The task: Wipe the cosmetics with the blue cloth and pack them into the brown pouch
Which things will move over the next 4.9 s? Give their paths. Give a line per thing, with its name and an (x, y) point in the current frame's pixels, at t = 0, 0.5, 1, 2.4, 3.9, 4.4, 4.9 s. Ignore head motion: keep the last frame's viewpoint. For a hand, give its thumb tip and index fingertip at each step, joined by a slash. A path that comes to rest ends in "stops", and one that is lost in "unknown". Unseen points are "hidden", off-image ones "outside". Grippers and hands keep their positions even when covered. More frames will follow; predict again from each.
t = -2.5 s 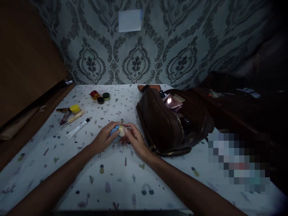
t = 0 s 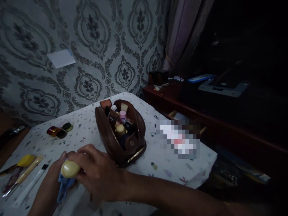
blue cloth: (72, 177) (88, 167) (108, 156) (111, 153) (108, 158) (108, 158) (107, 161)
small pale yellow jar: (71, 169) (109, 169) (129, 147) hidden (118, 139) hidden hidden
right hand: (70, 173)/(65, 160) (110, 180)/(108, 164) (130, 155)/(130, 138) (116, 138)/(114, 139) (138, 143)/(132, 149) (118, 147)/(118, 149) (114, 145)/(116, 147)

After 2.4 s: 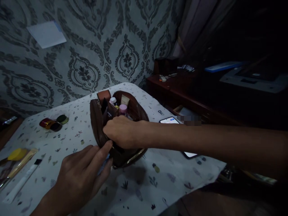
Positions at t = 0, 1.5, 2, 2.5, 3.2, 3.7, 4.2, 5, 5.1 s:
blue cloth: (105, 162) (102, 166) (101, 169) (100, 172) (101, 170) (100, 172) (99, 169) (83, 158) (73, 150)
left hand: (107, 157)/(112, 145) (107, 158)/(112, 143) (107, 159)/(110, 147) (106, 161)/(110, 148) (106, 161)/(110, 147) (105, 162)/(110, 147) (104, 160)/(109, 147) (86, 156)/(87, 146) (75, 148)/(77, 143)
right hand: (113, 137)/(111, 138) (140, 146)/(133, 154) (116, 147)/(116, 149) (111, 145)/(114, 146) (111, 146)/(113, 147) (114, 146)/(115, 147) (137, 148)/(130, 158) (126, 152)/(115, 146) (126, 168)/(112, 162)

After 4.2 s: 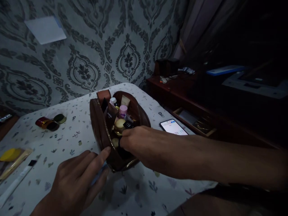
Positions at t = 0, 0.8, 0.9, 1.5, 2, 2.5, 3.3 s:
blue cloth: (98, 175) (80, 161) (70, 151) (54, 145) (44, 141) (56, 158) (64, 179)
red and gold jar: (43, 123) (43, 123) (43, 123) (43, 124) (52, 135) (68, 147) (77, 166)
left hand: (103, 165)/(109, 151) (84, 159)/(85, 148) (72, 150)/(74, 144) (45, 122)/(42, 119) (45, 133)/(43, 130) (59, 140)/(67, 136) (66, 153)/(72, 157)
right hand: (138, 153)/(131, 163) (127, 157)/(115, 149) (127, 173)/(111, 167) (70, 191)/(67, 197) (72, 187)/(71, 190) (72, 177)/(75, 172) (66, 181)/(71, 161)

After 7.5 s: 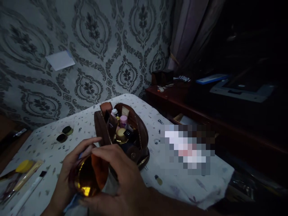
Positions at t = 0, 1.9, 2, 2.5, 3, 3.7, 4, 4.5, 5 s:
blue cloth: (72, 203) (79, 187) (87, 169) hidden hidden hidden hidden hidden hidden
red and gold jar: (89, 175) (101, 185) (112, 164) (118, 136) hidden hidden hidden hidden hidden
left hand: (93, 156)/(97, 142) (79, 154)/(94, 145) (93, 152)/(101, 146) (96, 162)/(108, 152) (95, 163)/(108, 151) (96, 164)/(110, 152) (95, 165)/(108, 154) stops
right hand: (74, 200)/(90, 153) outside/(100, 161) (106, 195)/(115, 146) (117, 147)/(115, 134) (118, 144)/(111, 144) (127, 152)/(130, 160) (125, 146)/(128, 155) (119, 148)/(115, 150) unknown

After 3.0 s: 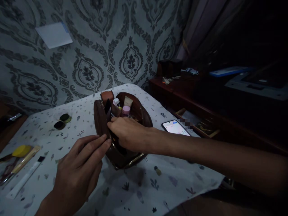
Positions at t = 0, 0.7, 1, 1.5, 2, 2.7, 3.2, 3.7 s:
blue cloth: hidden hidden hidden hidden hidden (88, 147) (91, 133) (93, 123)
red and gold jar: hidden hidden hidden hidden hidden (129, 134) (139, 139) (138, 138)
left hand: (96, 153)/(110, 142) (97, 155)/(113, 143) (96, 156)/(110, 145) (96, 156)/(111, 147) (96, 156)/(110, 146) (111, 127)/(113, 132) unknown
right hand: (120, 135)/(113, 135) (132, 144)/(135, 153) (130, 138)/(132, 147) (121, 139)/(117, 141) unknown

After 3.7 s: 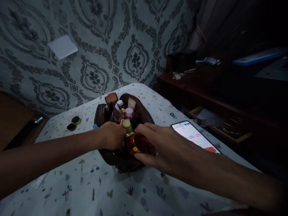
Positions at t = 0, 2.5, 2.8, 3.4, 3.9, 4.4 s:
blue cloth: (96, 127) (111, 132) (98, 141) (85, 173) (95, 177) (98, 172)
left hand: (124, 147)/(119, 141) (117, 134)/(115, 134) (107, 135)/(110, 133) (95, 163)/(101, 155) (104, 168)/(110, 168) (104, 163)/(110, 166)
right hand: (138, 152)/(138, 144) (134, 161)/(135, 166) (129, 145)/(124, 143) (128, 156)/(120, 147) (130, 163)/(125, 157) unknown

